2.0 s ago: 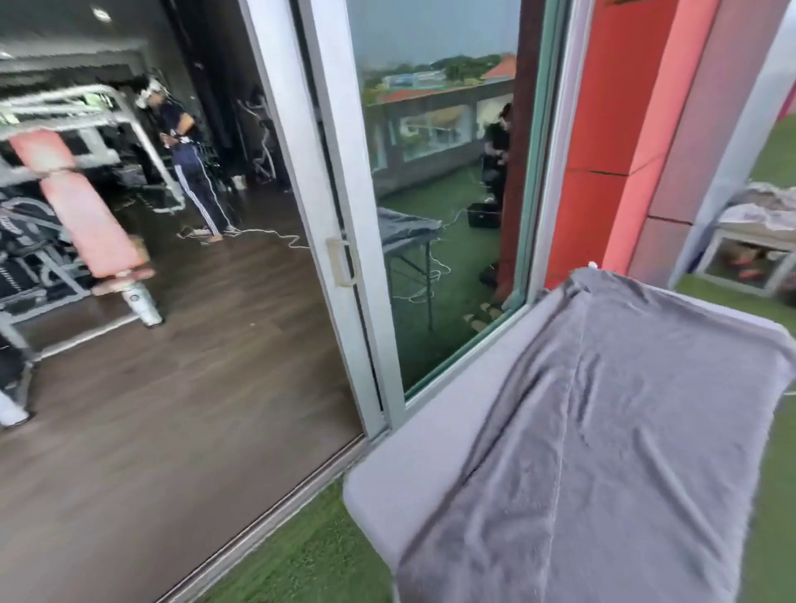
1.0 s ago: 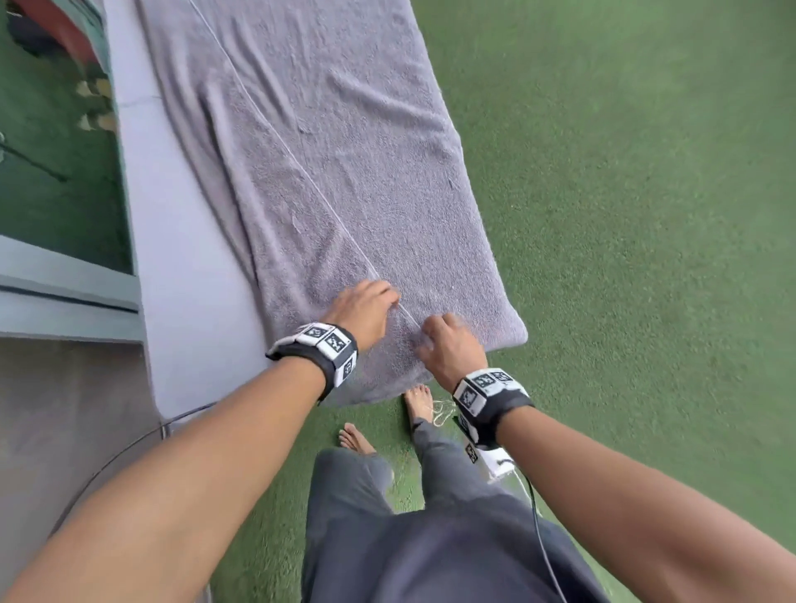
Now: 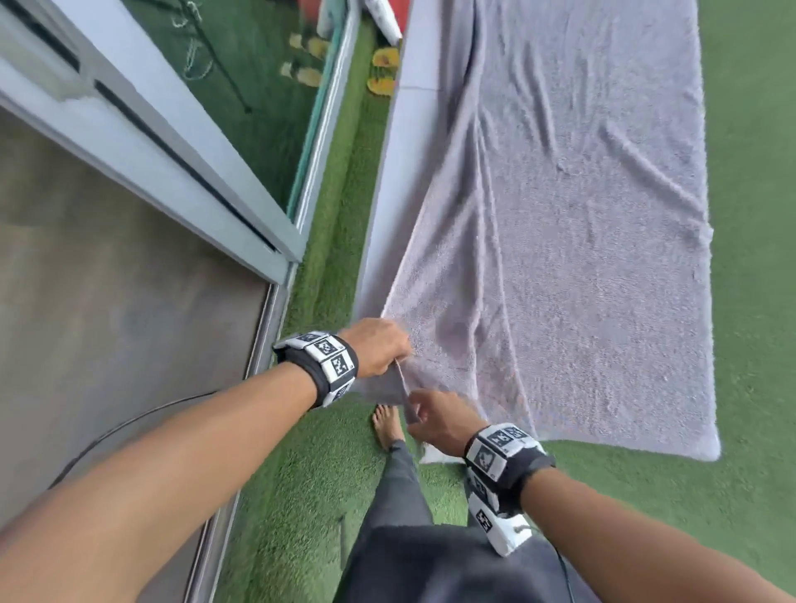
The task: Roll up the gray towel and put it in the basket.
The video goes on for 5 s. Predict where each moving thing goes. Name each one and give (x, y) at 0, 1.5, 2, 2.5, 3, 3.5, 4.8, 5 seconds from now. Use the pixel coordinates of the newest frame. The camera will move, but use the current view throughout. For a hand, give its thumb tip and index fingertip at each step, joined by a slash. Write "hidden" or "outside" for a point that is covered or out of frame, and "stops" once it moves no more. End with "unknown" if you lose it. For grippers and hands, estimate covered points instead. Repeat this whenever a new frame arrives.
gray towel: (572, 187) (506, 95) (515, 122) (517, 157) stops
left hand: (390, 349)/(388, 361) (313, 228)/(315, 236) (348, 293)/(351, 295) (322, 358)/(320, 355) unknown
right hand: (411, 423)/(409, 422) (334, 161)/(337, 167) (365, 180)/(353, 179) (440, 317)/(434, 308) unknown

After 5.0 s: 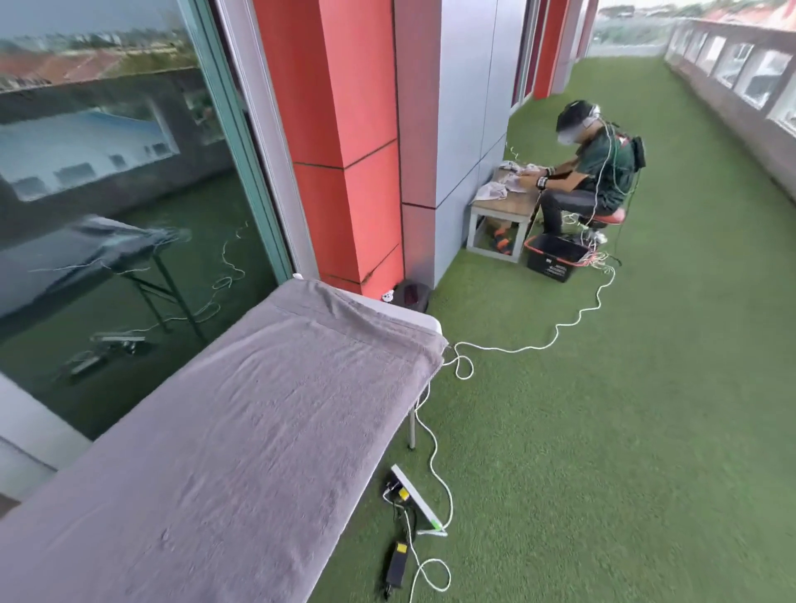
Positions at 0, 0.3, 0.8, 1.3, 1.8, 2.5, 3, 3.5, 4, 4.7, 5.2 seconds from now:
gray towel: (249, 454) (249, 454) (249, 454) (249, 454) (249, 454) (249, 454) (260, 445) stops

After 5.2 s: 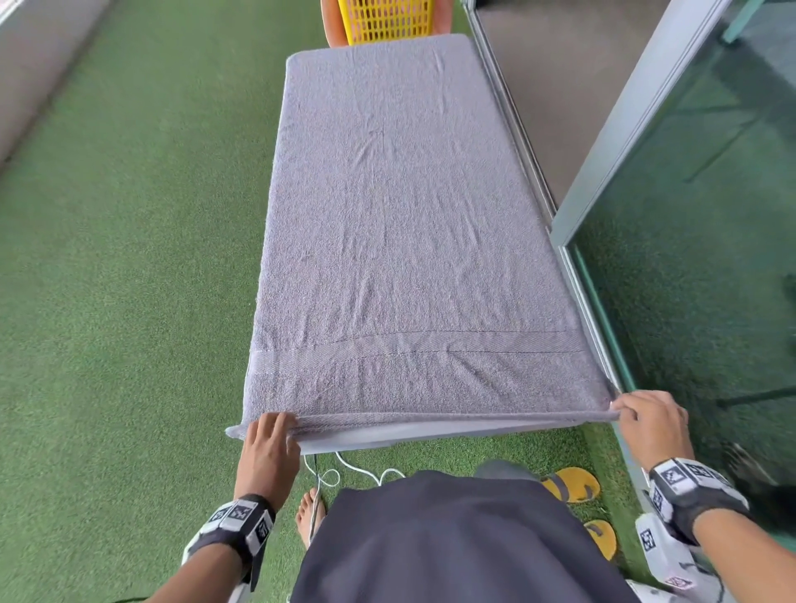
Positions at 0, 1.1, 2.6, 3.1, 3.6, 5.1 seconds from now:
left hand: (290, 449)/(293, 427) (278, 442)/(287, 429) (267, 425)/(272, 411) (282, 426)/(285, 431) (289, 432)/(292, 413) (290, 399)/(296, 382)
right hand: (628, 411)/(611, 418) (587, 412)/(577, 398) (582, 391)/(583, 384) (571, 402)/(560, 399) (564, 405)/(556, 394) (553, 379)/(540, 359)

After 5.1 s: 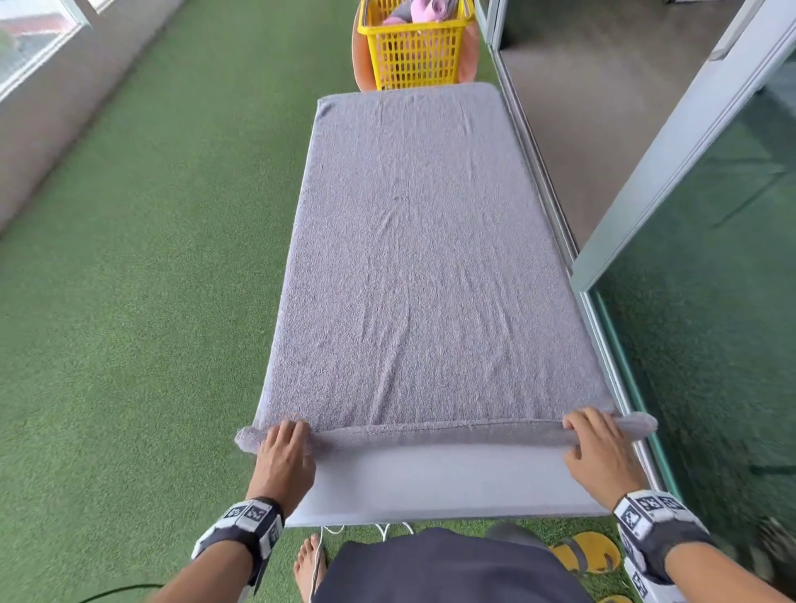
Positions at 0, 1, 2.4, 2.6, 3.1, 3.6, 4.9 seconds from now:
gray towel: (425, 267) (425, 267) (420, 260) (421, 263) (427, 300) (418, 290) (425, 280)
left hand: (299, 464)/(306, 445) (299, 438)/(308, 437) (304, 439)/(316, 421) (303, 435)/(313, 429) (298, 495)/(308, 495) (297, 488)/(310, 473) (316, 447)/(322, 448)
right hand: (580, 460)/(568, 438) (577, 431)/(564, 421) (573, 417)/(557, 395) (574, 413)/(558, 394) (586, 482)/(574, 460) (590, 483)/(581, 477) (584, 454)/(572, 437)

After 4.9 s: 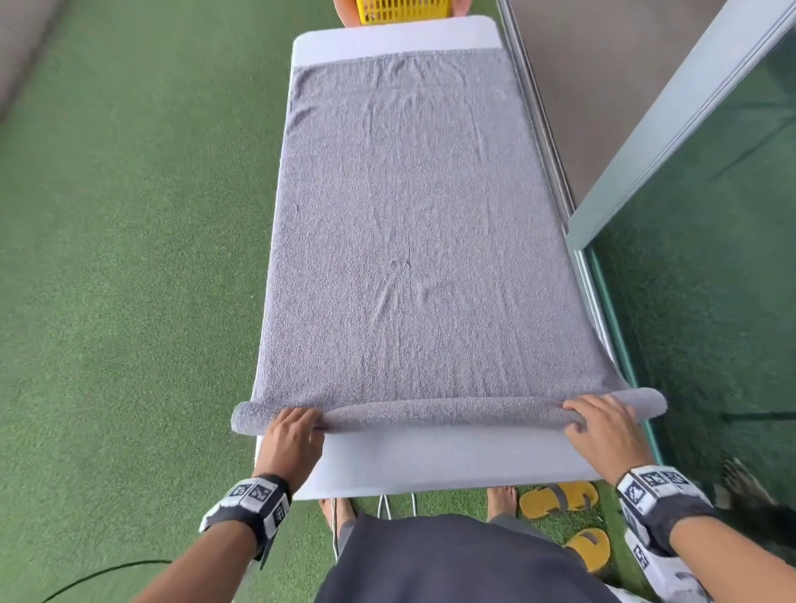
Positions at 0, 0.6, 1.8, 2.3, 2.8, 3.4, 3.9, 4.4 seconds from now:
gray towel: (420, 255) (421, 247) (420, 228) (417, 231) (422, 288) (427, 304) (424, 296) (425, 292)
left hand: (315, 429)/(321, 428) (310, 418)/(321, 408) (303, 386)/(317, 373) (302, 413)/(317, 395) (303, 482)/(319, 468) (297, 471)/(315, 455) (313, 473)/(319, 451) (305, 471)/(318, 441)
right hand: (576, 427)/(565, 410) (573, 411)/(560, 396) (567, 375)/(551, 366) (562, 385)/(549, 363) (572, 463)/(561, 434) (569, 457)/(561, 439) (574, 493)/(572, 469) (581, 470)/(571, 444)

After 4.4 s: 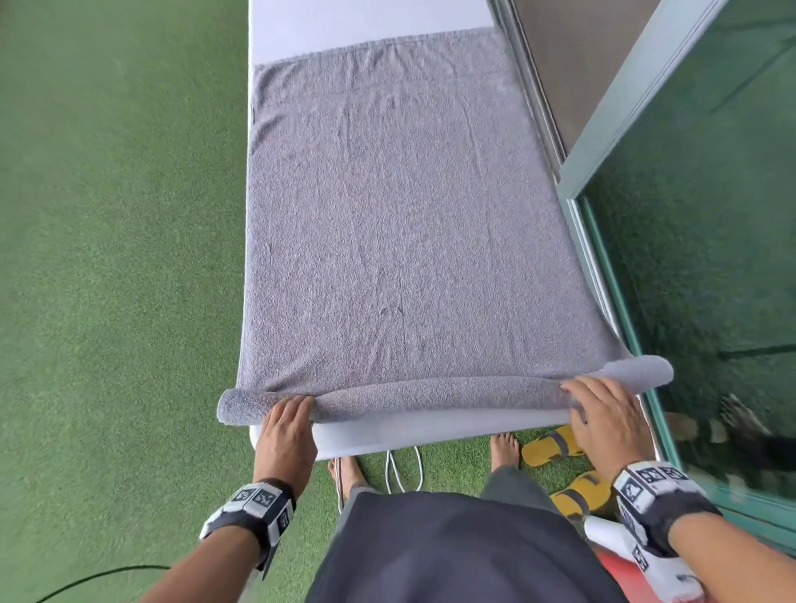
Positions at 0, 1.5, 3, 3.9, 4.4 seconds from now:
gray towel: (408, 246) (403, 215) (410, 263) (419, 306) (418, 297)
left hand: (300, 435)/(311, 405) (313, 357)/(321, 347) (305, 444)/(325, 422) (323, 472)/(330, 436) (326, 435)/(331, 440)
right hand: (575, 412)/(564, 388) (565, 331)/(550, 325) (556, 391)/(540, 364) (572, 442)/(570, 409) (578, 403)/(567, 383)

